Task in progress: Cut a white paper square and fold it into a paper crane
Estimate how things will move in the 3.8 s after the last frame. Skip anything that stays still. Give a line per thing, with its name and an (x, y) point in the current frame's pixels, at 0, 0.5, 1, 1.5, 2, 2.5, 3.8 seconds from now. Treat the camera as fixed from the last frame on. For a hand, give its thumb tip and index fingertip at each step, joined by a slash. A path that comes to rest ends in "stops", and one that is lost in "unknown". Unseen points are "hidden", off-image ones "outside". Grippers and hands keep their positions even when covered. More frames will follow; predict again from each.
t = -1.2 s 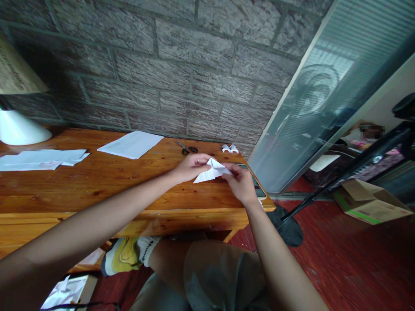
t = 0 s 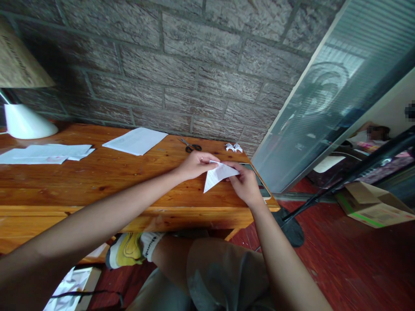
folded white paper: (219, 175) (217, 178) (219, 178) (217, 181) (216, 168) stops
left hand: (219, 166)/(220, 163) (222, 167)/(220, 166) (221, 167)/(220, 167) (221, 168)/(220, 166) (218, 155)/(220, 150) (220, 160)/(222, 155) (220, 158)/(221, 156)
right hand: (228, 175)/(220, 163) (225, 175)/(221, 163) (225, 171)/(222, 164) (222, 169)/(220, 163) (226, 164)/(226, 164) (225, 165)/(225, 163) (221, 166)/(223, 160)

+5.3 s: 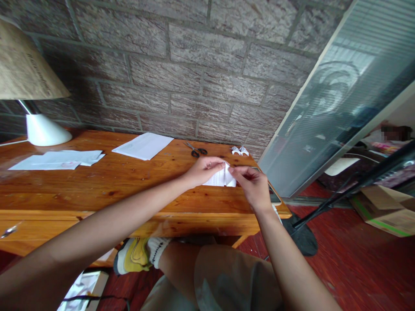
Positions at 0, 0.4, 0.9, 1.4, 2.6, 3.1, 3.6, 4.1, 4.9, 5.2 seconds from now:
right hand: (232, 169)/(231, 170) (230, 168)/(231, 171) (231, 168)/(232, 170) (229, 170)/(231, 170) (230, 177)/(230, 174) (231, 174)/(230, 175) (232, 172)/(232, 181) (230, 173)/(230, 173) (234, 170)/(233, 168) (237, 173)/(235, 170)

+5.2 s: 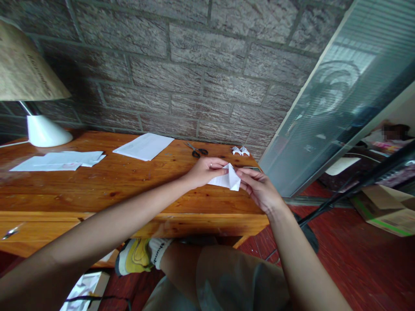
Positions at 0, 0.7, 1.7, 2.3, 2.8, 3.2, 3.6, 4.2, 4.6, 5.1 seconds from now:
left hand: (231, 173)/(232, 167) (231, 172)/(230, 166) (230, 174)/(229, 166) (231, 176)/(229, 169) (231, 175)/(229, 170) (232, 169)/(233, 169) (231, 166)/(230, 167) (231, 168)/(231, 170) (230, 164)/(230, 168) (229, 164)/(227, 170)
right hand: (239, 174)/(237, 170) (234, 171)/(233, 168) (233, 171)/(230, 170) (232, 171)/(230, 171) (233, 169)/(230, 171) (235, 169)/(232, 170) (232, 172)/(232, 170) (229, 173)/(231, 172) (238, 176)/(233, 171) (233, 181)/(232, 174)

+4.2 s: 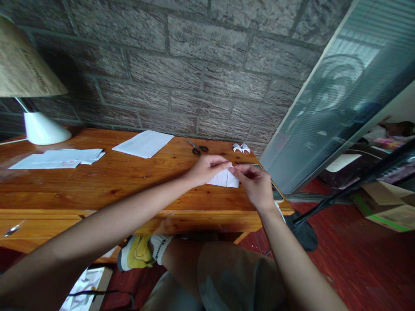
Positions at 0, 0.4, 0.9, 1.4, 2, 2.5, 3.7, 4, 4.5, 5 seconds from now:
left hand: (232, 164)/(232, 166) (231, 161)/(231, 165) (230, 161)/(228, 167) (232, 165)/(230, 165) (233, 169)/(233, 157) (233, 168)/(232, 161) (235, 175)/(229, 169) stops
right hand: (230, 170)/(232, 169) (239, 173)/(234, 168) (234, 178)/(233, 171) (233, 172)/(234, 170) (237, 168)/(236, 166) (235, 169)/(235, 170) (234, 171)/(232, 172) (235, 172)/(231, 175) stops

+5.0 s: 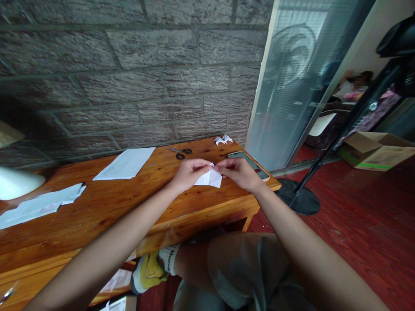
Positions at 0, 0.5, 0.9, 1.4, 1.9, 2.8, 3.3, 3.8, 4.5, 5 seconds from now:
folded white paper: (209, 177) (211, 177) (210, 177) (210, 178) (209, 178) (208, 177) (208, 176) (206, 171) (213, 173) (212, 168)

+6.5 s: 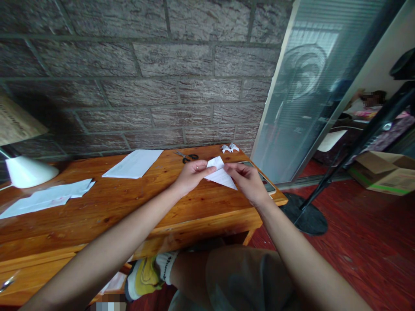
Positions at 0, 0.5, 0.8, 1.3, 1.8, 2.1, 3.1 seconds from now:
folded white paper: (220, 173) (213, 183) (211, 182) (223, 171) (223, 171) (221, 170) (219, 171)
left hand: (218, 168)/(214, 172) (217, 170)/(215, 172) (213, 164)/(211, 174) (217, 170)/(218, 169) (218, 168)/(220, 169) (217, 167)/(220, 168) (212, 162)/(214, 164)
right hand: (225, 168)/(220, 167) (217, 175)/(214, 176) (216, 176)/(213, 179) (227, 165)/(227, 162) (227, 165)/(227, 160) (226, 167)/(225, 160) (224, 169)/(228, 160)

